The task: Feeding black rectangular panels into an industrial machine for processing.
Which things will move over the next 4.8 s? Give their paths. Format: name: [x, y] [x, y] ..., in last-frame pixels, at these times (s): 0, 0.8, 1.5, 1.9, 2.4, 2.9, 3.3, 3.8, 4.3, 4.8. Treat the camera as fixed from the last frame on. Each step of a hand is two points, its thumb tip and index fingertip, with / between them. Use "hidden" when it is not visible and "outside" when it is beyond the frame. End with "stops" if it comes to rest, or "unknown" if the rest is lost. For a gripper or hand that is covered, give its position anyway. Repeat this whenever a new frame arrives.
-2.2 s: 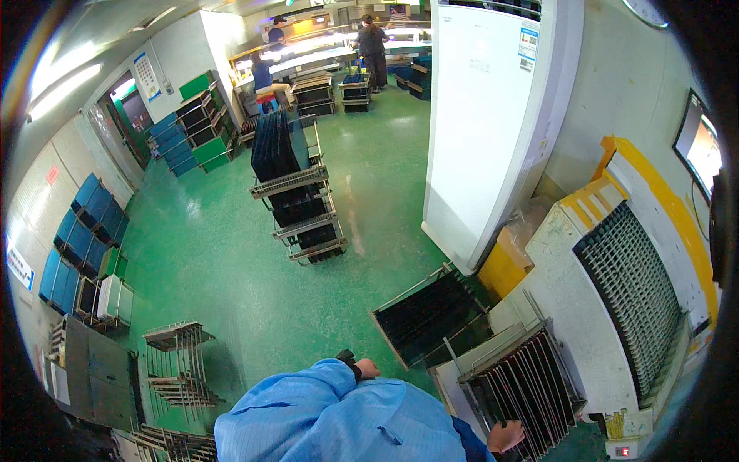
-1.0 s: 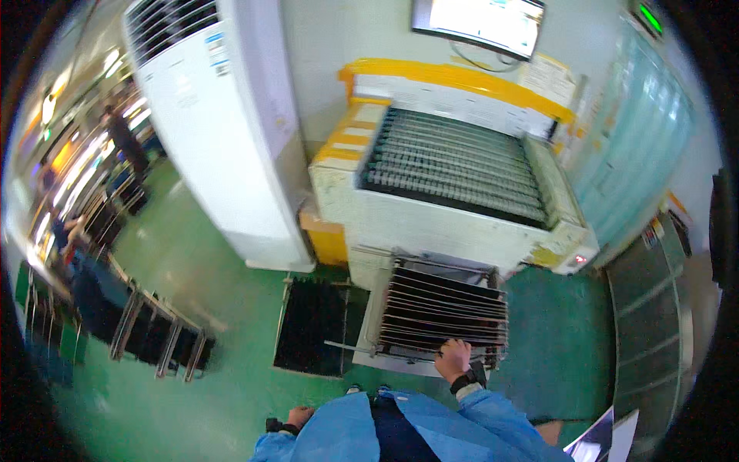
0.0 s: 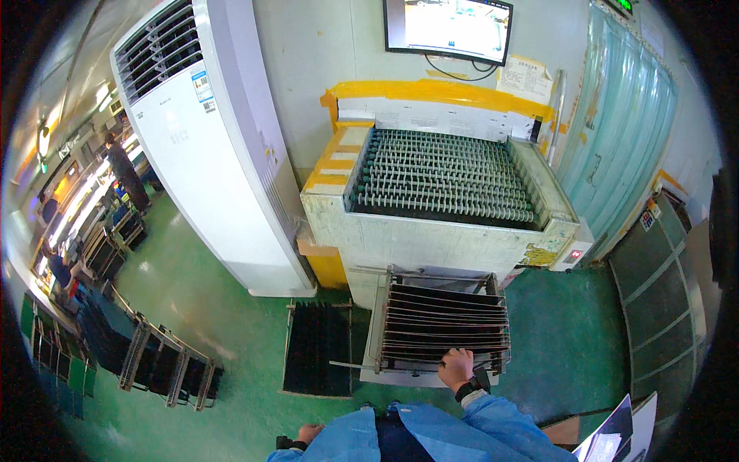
left hand: [322, 427]/[317, 428] [323, 428]/[318, 431] [322, 425]/[317, 425] [322, 411]/[319, 412] [336, 402]/[333, 403] [360, 404]/[356, 405] [456, 409]/[451, 410] [539, 433]/[532, 435] [541, 439]/[533, 441] [560, 461]/outside
right hand: [441, 364]/[444, 363] [442, 367]/[445, 366] [442, 367]/[447, 364] [436, 361]/[440, 360] [501, 434]/[500, 436] outside outside outside outside unknown

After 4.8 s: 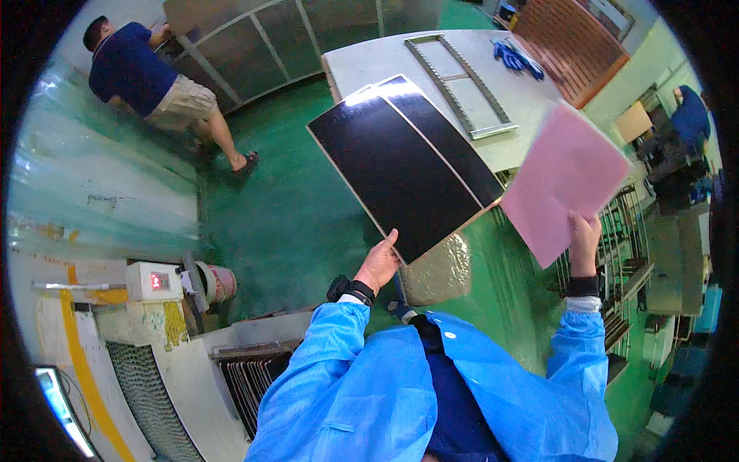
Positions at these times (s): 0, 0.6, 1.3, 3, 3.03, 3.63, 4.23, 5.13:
stack of white and pink papers: [565, 181] [554, 281] [447, 109] [358, 162] stops
black rectangular panel: [389, 179] [397, 168] [228, 288] [213, 451] [213, 449] outside outside outside
black rectangular panel: [440, 139] [442, 132] [278, 220] [194, 388] [194, 387] [185, 372] [180, 363] [169, 379]
left hand: [393, 232]/[406, 234] [421, 224]/[425, 220] [283, 363]/[270, 341] [269, 451]/[266, 443] [271, 450]/[267, 442] outside outside outside
right hand: [571, 213]/[572, 204] [564, 295]/[565, 285] [477, 152]/[462, 130] [231, 368]/[240, 378] [231, 366]/[240, 377] [200, 380]/[202, 378] [184, 349]/[186, 348] [187, 371]/[189, 373]

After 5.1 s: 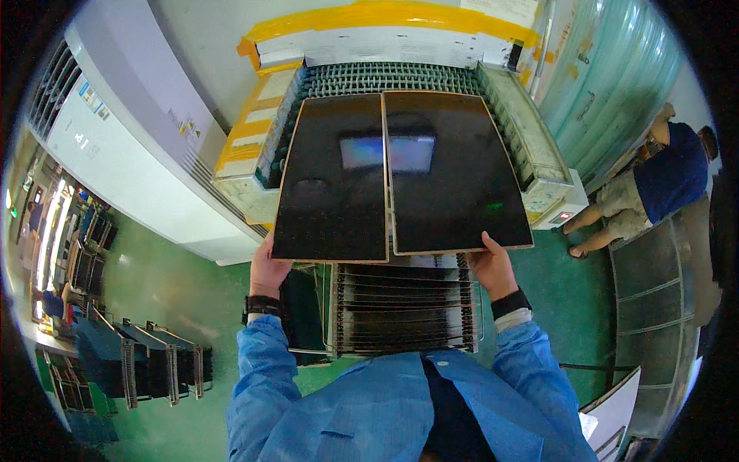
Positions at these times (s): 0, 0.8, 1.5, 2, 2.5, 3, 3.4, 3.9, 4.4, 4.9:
black rectangular panel: [335, 176] [335, 163] [337, 160] [337, 160] [336, 159] [336, 153] [336, 147] stops
black rectangular panel: [450, 170] [451, 166] [452, 161] [451, 158] [449, 155] [448, 150] [448, 143] stops
left hand: [277, 236]/[287, 224] [297, 232]/[305, 221] [295, 227]/[305, 216] [297, 226]/[306, 219] [303, 224]/[307, 215] [303, 224]/[309, 223] [323, 223]/[333, 221] [330, 214]/[336, 216] stops
right hand: [486, 232]/[480, 232] [480, 225]/[475, 226] [478, 217]/[472, 220] [477, 217]/[471, 221] [478, 216]/[473, 222] [476, 213]/[471, 219] [475, 212]/[469, 216] [473, 209]/[466, 212] stops

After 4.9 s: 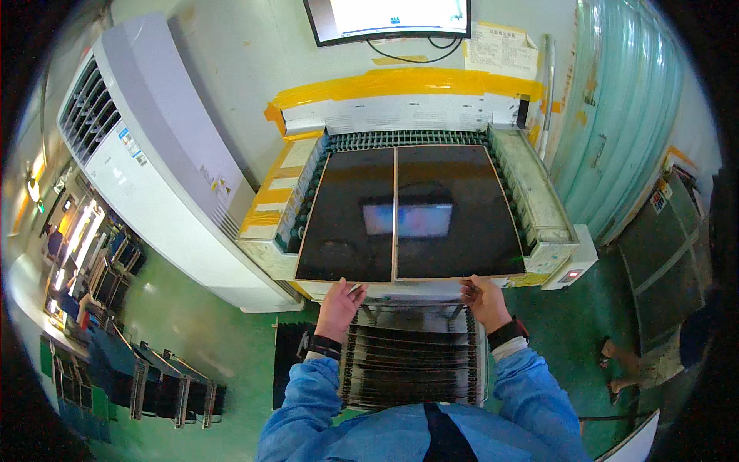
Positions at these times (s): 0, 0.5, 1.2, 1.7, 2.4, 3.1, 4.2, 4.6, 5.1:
black rectangular panel: [351, 214] [352, 215] [352, 214] [353, 212] [352, 212] [352, 212] [351, 209] [352, 206] [355, 189]
black rectangular panel: [454, 210] [456, 212] [456, 211] [457, 210] [456, 209] [456, 208] [454, 206] [455, 202] [455, 188]
left hand: [340, 281]/[349, 282] [341, 281]/[347, 284] [343, 280]/[349, 284] [343, 280]/[350, 282] [343, 279]/[348, 282] [344, 279]/[348, 281] [342, 275]/[347, 276] [342, 271]/[348, 270] [356, 296]/[367, 295]

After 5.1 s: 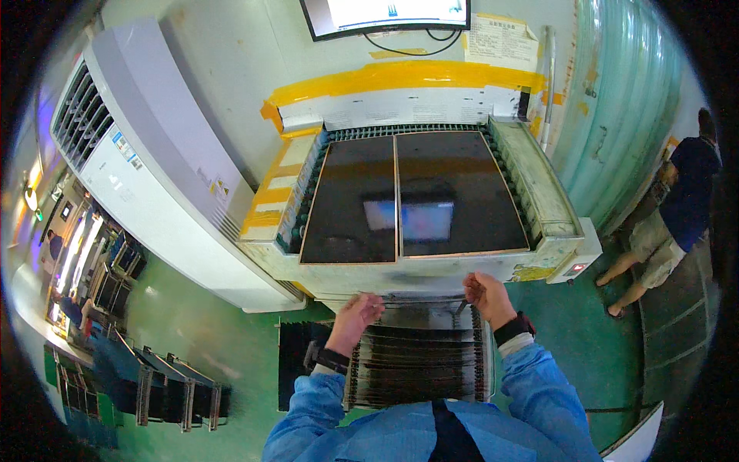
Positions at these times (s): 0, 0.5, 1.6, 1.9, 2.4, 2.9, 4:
left hand: [361, 295]/[371, 294] [416, 367]/[414, 354] [418, 372]/[413, 359] [415, 373]/[406, 359] [413, 384]/[394, 361] [423, 384]/[402, 357] [418, 387]/[399, 359]
right hand: [480, 272]/[472, 275] [480, 325]/[472, 328] [546, 328]/[542, 328] [562, 308]/[558, 308] [563, 284]/[561, 283] stops

